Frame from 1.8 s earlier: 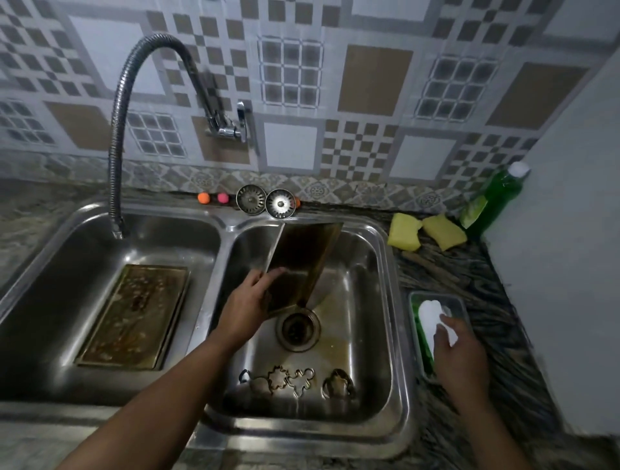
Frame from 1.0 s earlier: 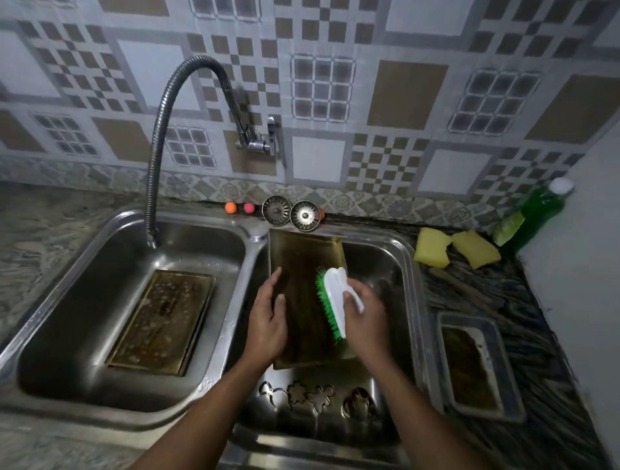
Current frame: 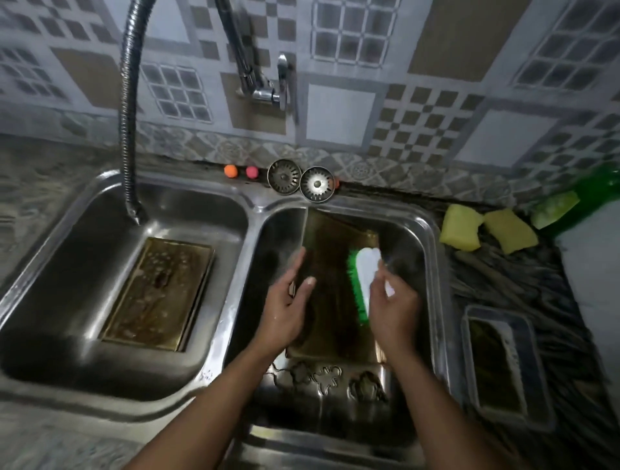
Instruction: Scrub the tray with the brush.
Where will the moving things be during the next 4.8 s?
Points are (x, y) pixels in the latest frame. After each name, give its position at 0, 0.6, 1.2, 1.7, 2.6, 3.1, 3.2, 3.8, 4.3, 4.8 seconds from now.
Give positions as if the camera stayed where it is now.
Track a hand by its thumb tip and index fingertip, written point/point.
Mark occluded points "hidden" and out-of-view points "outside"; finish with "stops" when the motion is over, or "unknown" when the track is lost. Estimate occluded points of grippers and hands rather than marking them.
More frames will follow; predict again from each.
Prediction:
white scrub brush with green bristles: (366, 283) (364, 256) (347, 244) (322, 272) (375, 271) (343, 241) (331, 250) (397, 266) (384, 271) (372, 282)
rectangular brown metal tray: (336, 288) (344, 299) (343, 284) (338, 260) (340, 271) (346, 297) (346, 295) (334, 277) (355, 274) (341, 292)
left hand: (313, 278)/(303, 248) (322, 282)/(310, 250) (324, 269)/(317, 241) (302, 249)/(301, 227) (315, 260)/(303, 230) (324, 276)/(321, 251) (316, 267)/(318, 251) (303, 274)/(294, 251) (360, 270)/(354, 239) (318, 276)/(311, 243)
right hand: (375, 275)/(377, 265) (374, 248)/(374, 238) (359, 234)/(358, 224) (331, 266)/(328, 252) (385, 259)/(385, 247) (356, 228)/(354, 218) (340, 240)/(336, 229) (385, 278)/(389, 253) (366, 286)/(377, 256) (386, 270)/(386, 256)

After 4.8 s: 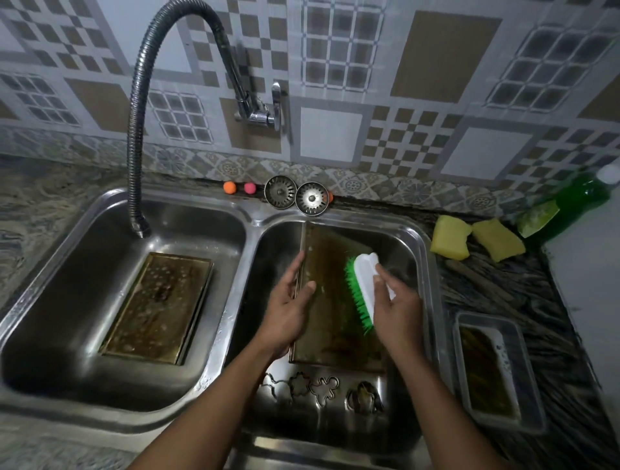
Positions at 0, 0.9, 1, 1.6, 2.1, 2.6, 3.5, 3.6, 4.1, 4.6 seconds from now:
white scrub brush with green bristles: (364, 289) (335, 280) (360, 281) (347, 292) (366, 303) (359, 300) (361, 270) (305, 279) (171, 303) (195, 305)
rectangular brown metal tray: (335, 298) (326, 269) (328, 278) (313, 273) (322, 276) (324, 286) (311, 276) (271, 281) (151, 300) (170, 305)
left hand: (313, 283)/(306, 252) (300, 258)/(299, 234) (300, 260)/(300, 235) (279, 252)/(282, 234) (292, 254)/(289, 238) (302, 270)/(298, 246) (258, 306)/(267, 283) (213, 311)/(225, 287) (83, 310)/(103, 289) (115, 303)/(126, 299)
right hand: (377, 277)/(377, 264) (350, 267)/(347, 254) (372, 269)/(371, 256) (357, 283)/(358, 270) (375, 295)/(379, 280) (366, 291)/(366, 276) (333, 297)/(343, 267) (279, 302)/(290, 275) (151, 315)/(144, 306) (165, 322)/(178, 305)

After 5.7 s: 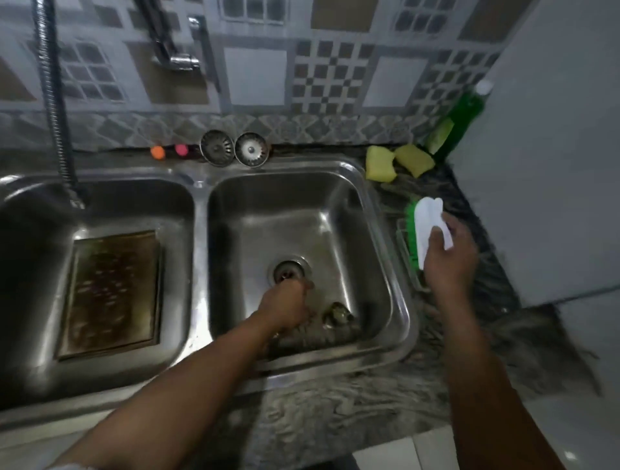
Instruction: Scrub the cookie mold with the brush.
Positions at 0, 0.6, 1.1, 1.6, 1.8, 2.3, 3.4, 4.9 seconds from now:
white scrub brush with green bristles: (426, 231) (434, 243) (406, 208) (369, 236) (380, 238) (374, 235) (377, 237) (344, 227)
rounded metal cookie mold: (338, 315) (334, 296) (330, 280) (337, 294) (347, 297) (343, 301) (340, 287) (326, 236)
left hand: (317, 309)/(313, 285) (359, 313)/(348, 304) (343, 293)/(333, 275) (339, 298)/(338, 295) (344, 302)/(338, 307) (342, 303)/(339, 299) (355, 292)/(337, 289) (340, 238)/(335, 227)
right hand: (435, 229)/(441, 216) (438, 239)/(436, 229) (415, 204)/(415, 194) (374, 229)/(370, 221) (386, 229)/(382, 220) (380, 228)/(375, 218) (382, 229)/(378, 218) (349, 230)/(346, 216)

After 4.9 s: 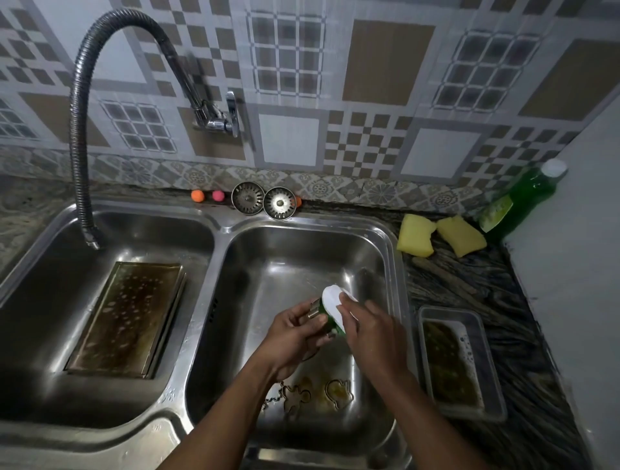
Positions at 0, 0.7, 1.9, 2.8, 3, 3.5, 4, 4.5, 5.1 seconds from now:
white scrub brush with green bristles: (336, 309) (334, 311) (345, 308) (353, 316) (348, 320) (348, 310) (341, 309) (357, 317) (290, 338)
rounded metal cookie mold: (317, 313) (312, 319) (320, 316) (319, 327) (319, 311) (324, 309) (318, 307) (298, 298) (175, 358)
left hand: (328, 322)/(330, 305) (313, 290)/(317, 294) (315, 304)/(330, 303) (338, 345)/(309, 289) (329, 314)/(302, 288) (335, 322)/(331, 301) (328, 314)/(332, 304) (306, 312)/(300, 293) (167, 366)/(159, 361)
right hand: (342, 314)/(342, 296) (343, 301)/(347, 285) (352, 295)/(353, 284) (358, 293)/(354, 283) (355, 298)/(352, 287) (358, 292)/(359, 283) (350, 292)/(352, 284) (367, 297)/(369, 291) (297, 328)/(302, 310)

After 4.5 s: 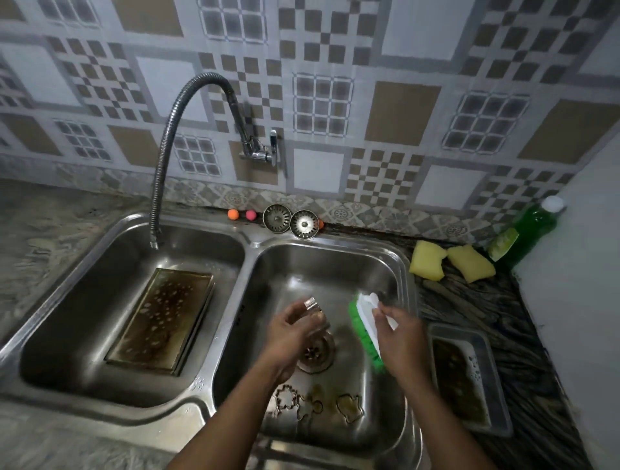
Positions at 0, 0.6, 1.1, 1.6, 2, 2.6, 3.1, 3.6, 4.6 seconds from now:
white scrub brush with green bristles: (367, 327) (305, 340) (308, 321) (454, 356) (458, 375) (372, 330) (356, 328) (357, 321) (361, 318)
rounded metal cookie mold: (313, 308) (200, 358) (191, 364) (182, 371) stops
mitten-shaped metal cookie mold: (349, 408) (349, 408) (349, 408) (349, 408) (347, 386) (343, 348) (330, 336) (338, 331) (337, 327)
left hand: (321, 318)/(316, 301) (192, 362)/(183, 359) (206, 309)/(203, 303) (337, 412)/(334, 386) (367, 412)/(360, 404) (359, 360)/(363, 337) (345, 339)/(343, 324) (341, 329)/(348, 322) (345, 326)/(338, 314)
right hand: (377, 309)/(378, 304) (312, 331)/(318, 316) (316, 315)/(323, 302) (461, 353)/(468, 339) (461, 372)/(463, 359) (375, 312)/(376, 309) (359, 316)/(360, 313) (361, 316)/(362, 308) (370, 304)/(371, 301)

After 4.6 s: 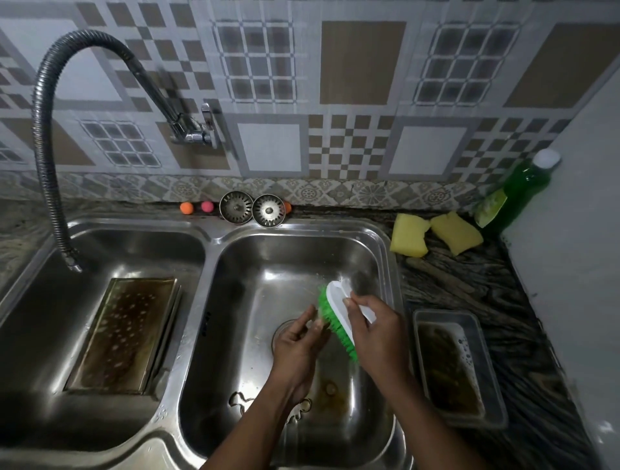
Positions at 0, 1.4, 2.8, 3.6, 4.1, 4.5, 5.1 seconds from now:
white scrub brush with green bristles: (340, 316) (342, 327) (259, 360) (443, 354) (456, 368) (350, 331) (341, 330)
mitten-shaped metal cookie mold: (318, 324) (322, 326) (163, 371) stops
gingerbread-man metal cookie mold: (299, 409) (299, 409) (299, 409) (291, 401) (314, 390) (317, 336) (310, 319)
left hand: (324, 325)/(317, 309) (330, 341)/(327, 311) (164, 374)/(157, 376) (285, 407)/(285, 389) (321, 404)/(319, 398) (326, 341)/(325, 320) (312, 319)/(321, 308)
right hand: (348, 301)/(351, 294) (352, 304)/(350, 305) (263, 343)/(273, 335) (451, 348)/(459, 337) (461, 361)/(465, 348) (352, 317)/(352, 309) (344, 306)/(344, 303)

